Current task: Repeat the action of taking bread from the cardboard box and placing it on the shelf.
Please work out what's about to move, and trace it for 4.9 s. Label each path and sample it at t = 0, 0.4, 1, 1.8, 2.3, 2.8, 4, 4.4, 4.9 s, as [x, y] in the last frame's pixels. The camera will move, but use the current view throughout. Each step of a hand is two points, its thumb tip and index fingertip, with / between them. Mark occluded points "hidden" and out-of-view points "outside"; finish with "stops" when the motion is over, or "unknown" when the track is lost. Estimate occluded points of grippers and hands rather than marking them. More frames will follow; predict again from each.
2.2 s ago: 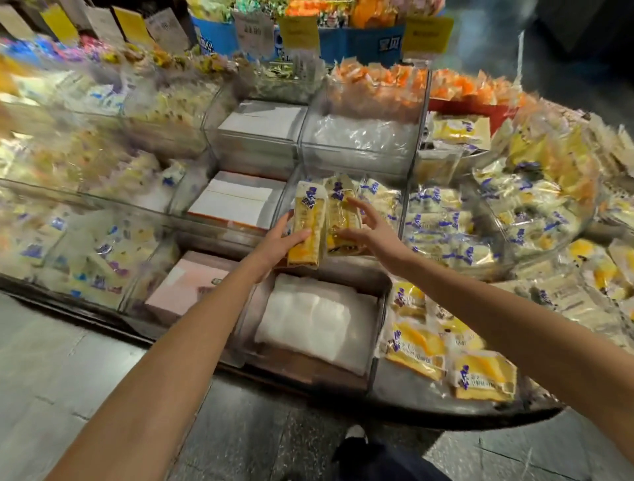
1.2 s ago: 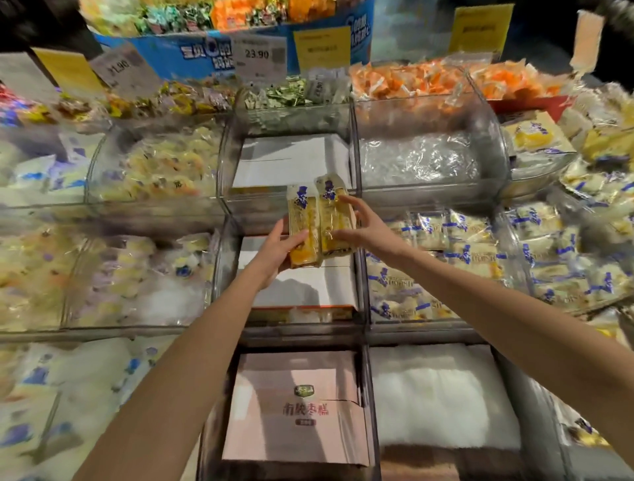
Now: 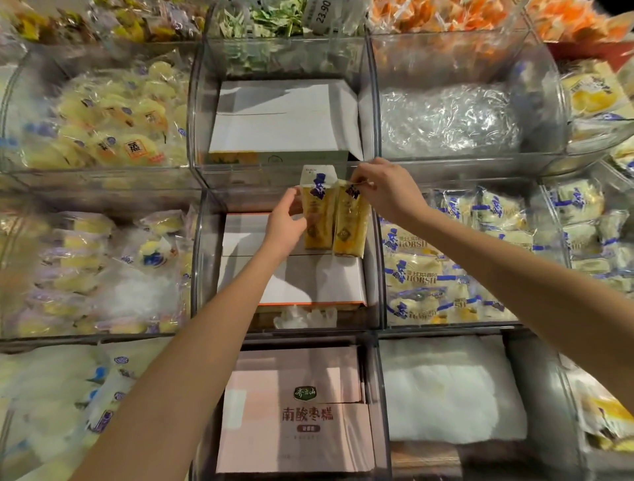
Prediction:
yellow triangular sandwich bread pack: [318, 208] [320, 204] [318, 205] [338, 245] hidden hidden hidden hidden hidden
yellow triangular sandwich bread pack: [351, 218] [353, 212] [354, 214] [375, 243] hidden hidden hidden hidden hidden
left hand: [312, 216]/[310, 194] [308, 217]/[296, 192] [312, 214]/[292, 193] [511, 305]/[520, 269] outside outside unknown
right hand: [361, 184]/[356, 184] [360, 189]/[361, 186] [360, 209]/[363, 176] [556, 338]/[581, 293] outside unknown

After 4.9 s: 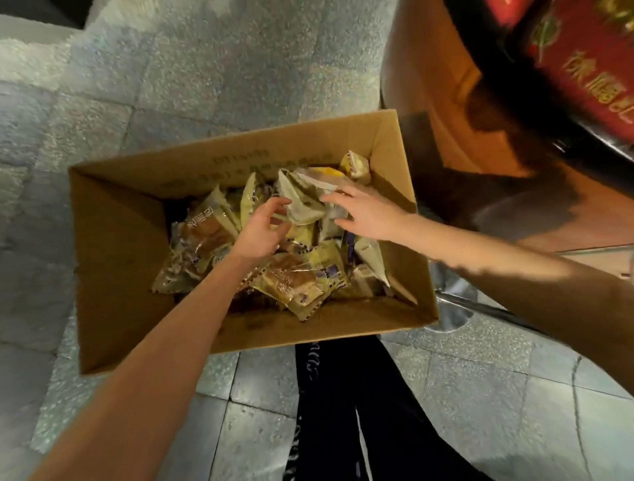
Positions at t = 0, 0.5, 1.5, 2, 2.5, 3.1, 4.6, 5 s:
yellow triangular sandwich bread pack: [299, 198] [299, 198] [278, 221] [281, 213] [220, 187] [36, 203] hidden hidden
yellow triangular sandwich bread pack: hidden [323, 199] [312, 202] [305, 196] [275, 152] [83, 169] hidden hidden
left hand: [289, 220]/[291, 201] [290, 203]/[287, 183] [280, 207]/[273, 195] [290, 211]/[280, 179] [223, 193]/[200, 146] [22, 207]/outside unknown
right hand: [337, 217]/[321, 193] [325, 209]/[326, 187] [314, 220]/[309, 176] [296, 221]/[289, 177] [263, 160]/[268, 111] [44, 149]/[8, 122] unknown

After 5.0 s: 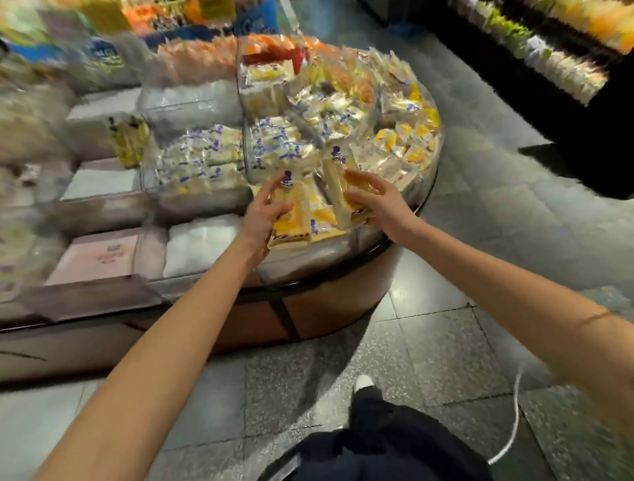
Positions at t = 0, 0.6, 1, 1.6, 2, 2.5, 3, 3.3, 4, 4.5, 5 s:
yellow triangular sandwich bread pack: [290, 208] [183, 169] [135, 162] [53, 145] [58, 152] [65, 155] [70, 160] [74, 154] [73, 151] [62, 148] [62, 148]
yellow triangular sandwich bread pack: [345, 185] [222, 144] [166, 135] [90, 134] [78, 139] [79, 146] [86, 150] [91, 149] [88, 145] [80, 145] [80, 145]
left hand: [300, 205]/[293, 175] [185, 166]/[171, 147] [137, 159]/[123, 143] [53, 142]/[51, 129] [58, 151]/[57, 137] [69, 154]/[64, 134] [73, 169]/[72, 142] [73, 162]/[71, 137] [80, 171]/[75, 142] [75, 159]/[73, 134] [152, 151]/[158, 121]
right hand: [348, 193]/[348, 174] [226, 149]/[220, 136] [174, 144]/[169, 134] [92, 142]/[97, 133] [78, 148]/[85, 140] [83, 155]/[82, 139] [101, 163]/[87, 143] [101, 173]/[88, 144] [99, 167]/[84, 138] [95, 165]/[93, 138] [174, 157]/[184, 131]

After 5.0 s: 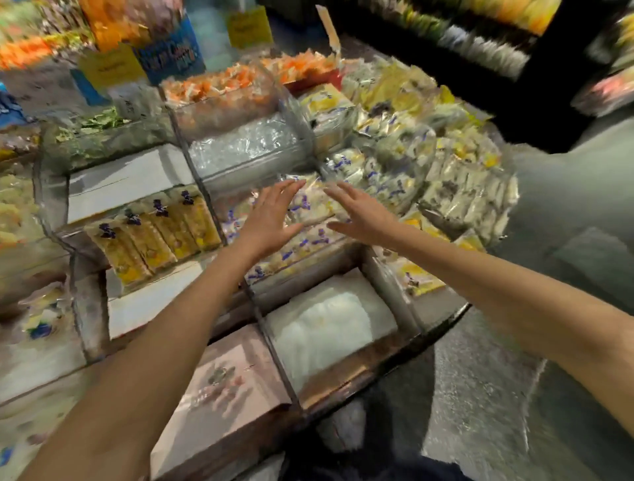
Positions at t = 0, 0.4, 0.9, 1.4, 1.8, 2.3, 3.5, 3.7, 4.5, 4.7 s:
left hand: [297, 227]/[295, 184] [507, 223]/[517, 176] outside outside outside outside outside outside outside outside
right hand: [323, 226]/[322, 190] [526, 228]/[535, 190] outside outside outside outside outside outside outside outside

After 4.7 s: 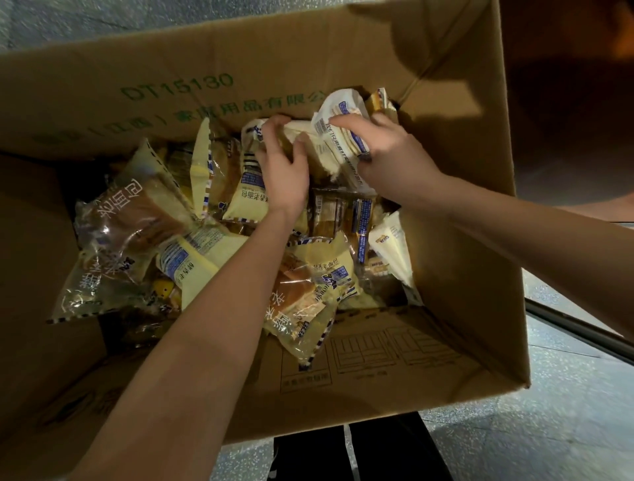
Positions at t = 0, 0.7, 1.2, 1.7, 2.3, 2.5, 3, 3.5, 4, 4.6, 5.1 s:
yellow triangular sandwich bread pack: [311, 149] [305, 136] [294, 166] [204, 118] hidden hidden hidden hidden hidden outside outside
white and yellow rectangular bread pack: [344, 134] [369, 136] [385, 132] hidden hidden hidden hidden hidden hidden outside outside
left hand: [297, 138]/[286, 122] [301, 141]/[266, 121] [304, 158]/[259, 95] [160, 107]/outside unknown
right hand: [366, 159]/[333, 120] [375, 152]/[364, 107] [409, 162]/[414, 49] unknown

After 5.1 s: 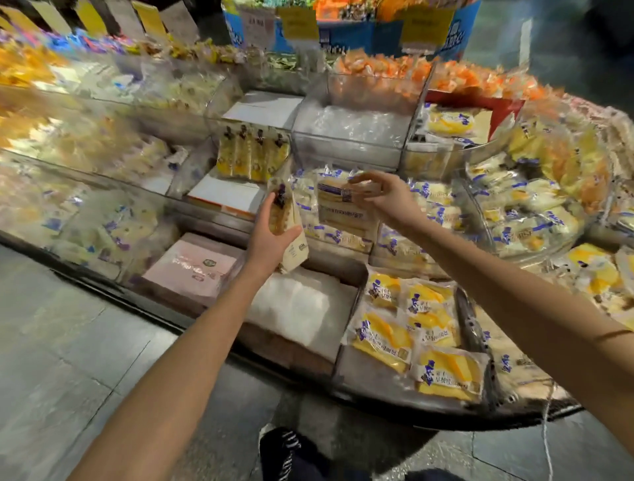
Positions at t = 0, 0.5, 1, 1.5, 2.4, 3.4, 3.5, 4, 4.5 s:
yellow triangular sandwich bread pack: [286, 223] [194, 175] [188, 165] [203, 159] [260, 175] [259, 173] stops
white and yellow rectangular bread pack: [346, 203] [243, 161] [228, 159] [227, 157] [281, 158] [277, 161] [275, 160] [279, 163] [277, 196]
left hand: [301, 228]/[275, 194] [198, 178]/[182, 146] [188, 164]/[175, 137] [202, 153]/[195, 120] [253, 181]/[257, 142] [253, 162]/[261, 151] [260, 163]/[269, 149] [285, 185]/[291, 144] [267, 188]/[275, 182]
right hand: [354, 203]/[351, 188] [254, 156]/[248, 142] [234, 150]/[231, 141] [233, 152]/[232, 143] [289, 153]/[291, 146] [285, 158]/[287, 148] [283, 157]/[283, 148] [276, 151]/[278, 146] [283, 198]/[292, 175]

